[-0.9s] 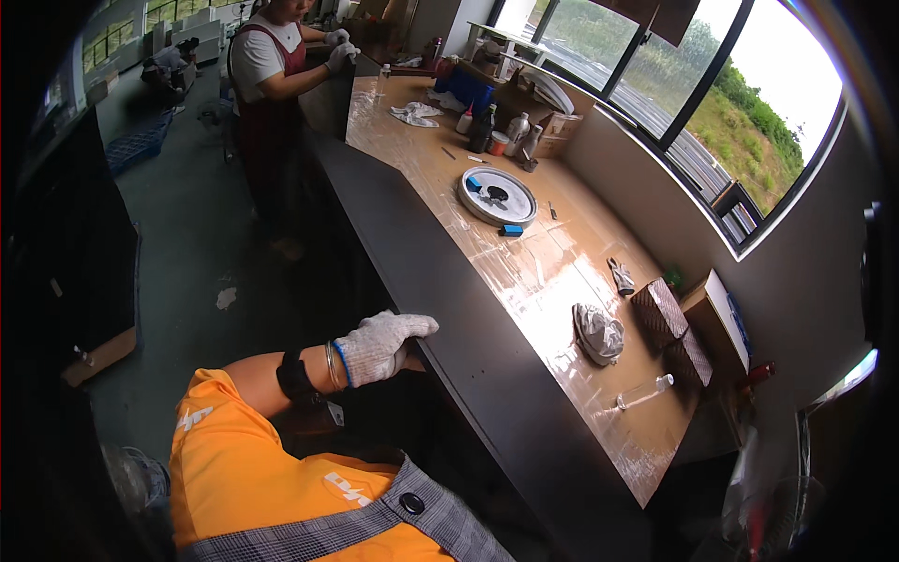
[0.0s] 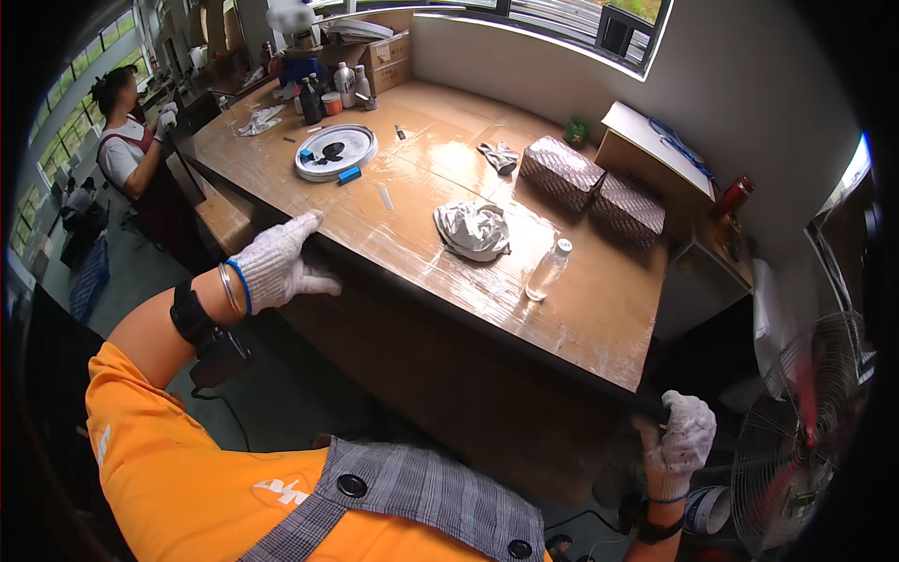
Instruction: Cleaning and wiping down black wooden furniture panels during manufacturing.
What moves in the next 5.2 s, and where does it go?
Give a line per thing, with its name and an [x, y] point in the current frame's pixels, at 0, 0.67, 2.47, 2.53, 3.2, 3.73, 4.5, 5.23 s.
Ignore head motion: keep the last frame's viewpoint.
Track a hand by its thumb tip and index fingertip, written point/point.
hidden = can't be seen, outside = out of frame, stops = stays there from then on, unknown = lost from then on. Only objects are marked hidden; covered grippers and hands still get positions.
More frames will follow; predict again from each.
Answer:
long black wooden panel with cutout: [442, 351] [364, 279] [237, 205] [237, 209] [257, 197] [267, 206] [468, 294] [480, 309]
left hand: [326, 218]/[330, 232] [495, 322]/[507, 272] [261, 160]/[260, 137] [258, 157]/[257, 142] [266, 155]/[267, 135] [267, 152]/[268, 142] [289, 175]/[295, 162] [268, 171]/[271, 159]
right hand: [636, 421]/[671, 394] [583, 352]/[619, 333] [235, 177]/[245, 141] [243, 175]/[250, 140] [300, 182]/[320, 150] [357, 204]/[387, 174] [660, 370]/[687, 356] [729, 452]/[719, 444]

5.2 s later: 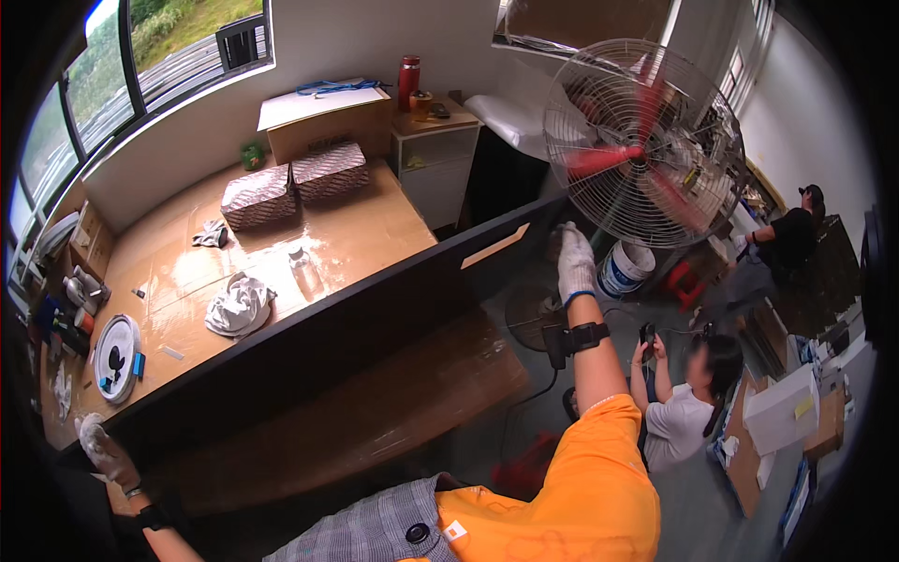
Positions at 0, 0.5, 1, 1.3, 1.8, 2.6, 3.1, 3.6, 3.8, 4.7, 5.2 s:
long black wooden panel with cutout: [302, 354] [306, 357] [334, 419] [338, 448] [322, 457] [317, 439] [308, 425] [284, 441] stops
crumpled white rag: [239, 305] [239, 305] [239, 305] [239, 305] [239, 305] [239, 305] [239, 305] [239, 305] [248, 308] [224, 459] [253, 526]
right hand: [571, 220]/[558, 225] [414, 313]/[424, 286] [480, 403]/[468, 398] [500, 446]/[491, 449] [495, 444]/[488, 455] [515, 411]/[521, 416] [504, 375]/[521, 372] [245, 305]/[255, 265] [234, 307]/[237, 280] [225, 485]/[198, 441] [248, 548]/[232, 540]

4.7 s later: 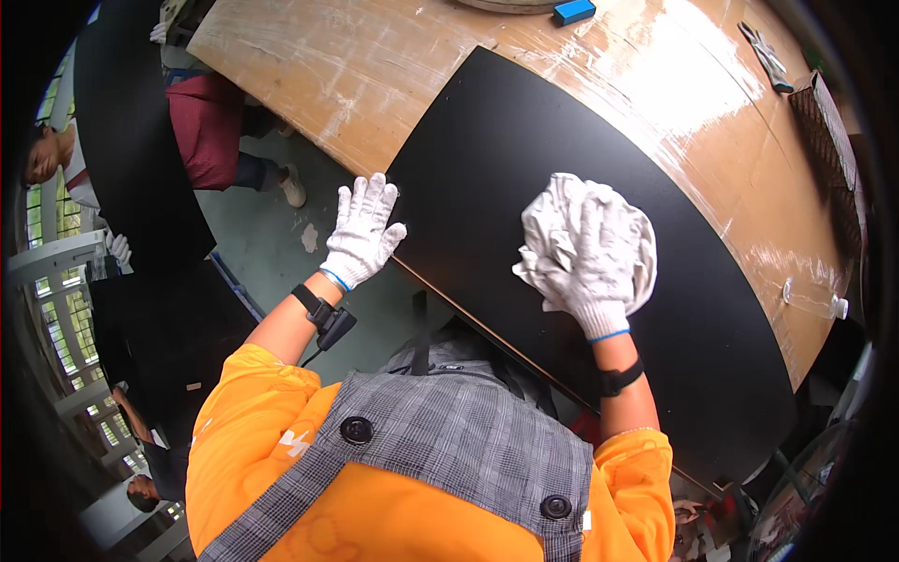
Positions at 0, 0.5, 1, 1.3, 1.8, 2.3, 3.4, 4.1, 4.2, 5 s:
crumpled white rag: [586, 246] [509, 323] [464, 297] [477, 309] [442, 271] [535, 358] [632, 422] [679, 465] [677, 455] [693, 468]
left hand: [404, 230]/[395, 186] [383, 266]/[397, 237] [385, 255]/[395, 237] [383, 254]/[396, 234] [354, 251]/[356, 228] [370, 236]/[376, 211] [514, 242]/[538, 220] [503, 232]/[525, 209] [501, 231]/[523, 208] [462, 194]/[481, 162]
right hand: [545, 263]/[594, 201] [473, 343]/[461, 312] [442, 317]/[428, 286] [447, 323]/[430, 296] [419, 299]/[402, 268] [513, 373]/[512, 343] [645, 422]/[658, 421] [707, 458]/[700, 455] [697, 449]/[695, 452] [712, 461]/[706, 465]

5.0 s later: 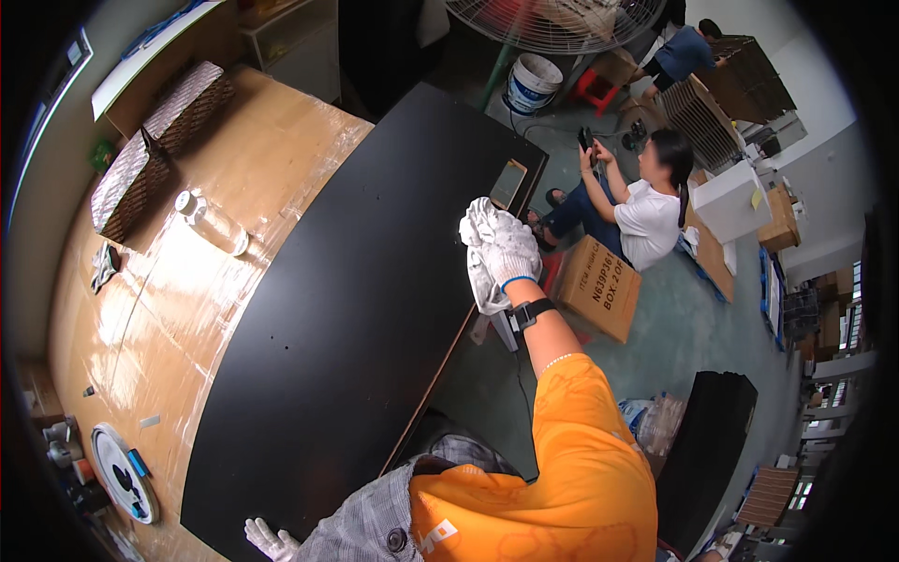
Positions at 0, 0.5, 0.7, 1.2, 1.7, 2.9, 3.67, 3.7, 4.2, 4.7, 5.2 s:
crumpled white rag: [492, 250] [502, 225] [487, 253] [491, 241] [514, 206] [520, 196] [415, 161] [414, 150] [350, 264] [296, 286] [167, 340]
left hand: [277, 530]/[252, 519] [278, 529]/[251, 518] [274, 528]/[250, 517] [289, 424]/[259, 413] [315, 319]/[292, 301] unknown
right hand: [472, 231]/[486, 227] [482, 199]/[495, 204] [471, 224]/[488, 218] [481, 221]/[495, 203] [505, 186]/[516, 171] [512, 183]/[519, 165] [394, 155]/[392, 127] [402, 137]/[402, 109] [325, 256]/[309, 225] [232, 284]/[222, 277] [205, 398]/[175, 382]

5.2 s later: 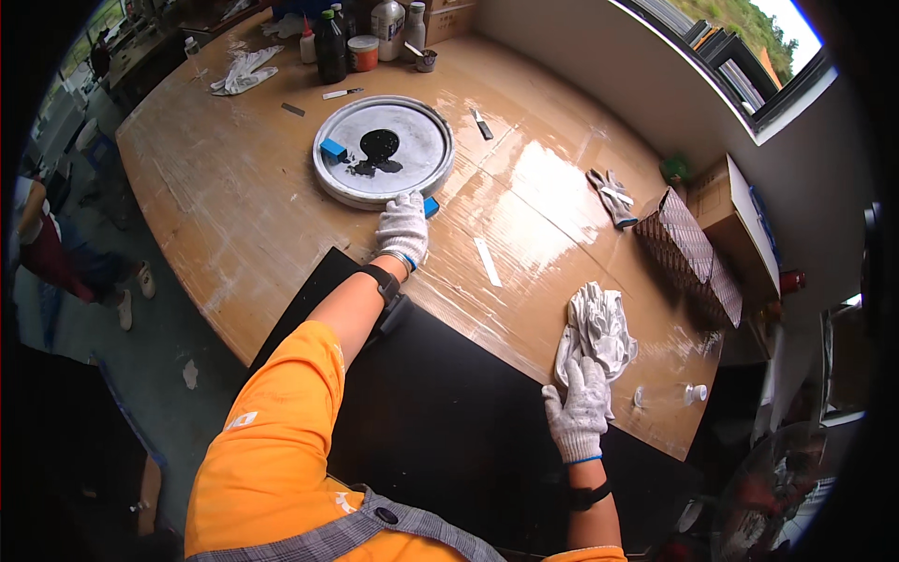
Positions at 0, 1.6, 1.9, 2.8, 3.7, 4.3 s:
crumpled white rag: [596, 337] [629, 381] stops
blue sponge block: [428, 207] outside [650, 561] outside outside [652, 558]
left hand: [427, 223]/[415, 200] [597, 481]/[615, 466] stops
right hand: [554, 389]/[576, 360] outside [650, 561]/[654, 555] [647, 561]/[653, 554] [647, 560]/[651, 554] [654, 555]/[657, 550]

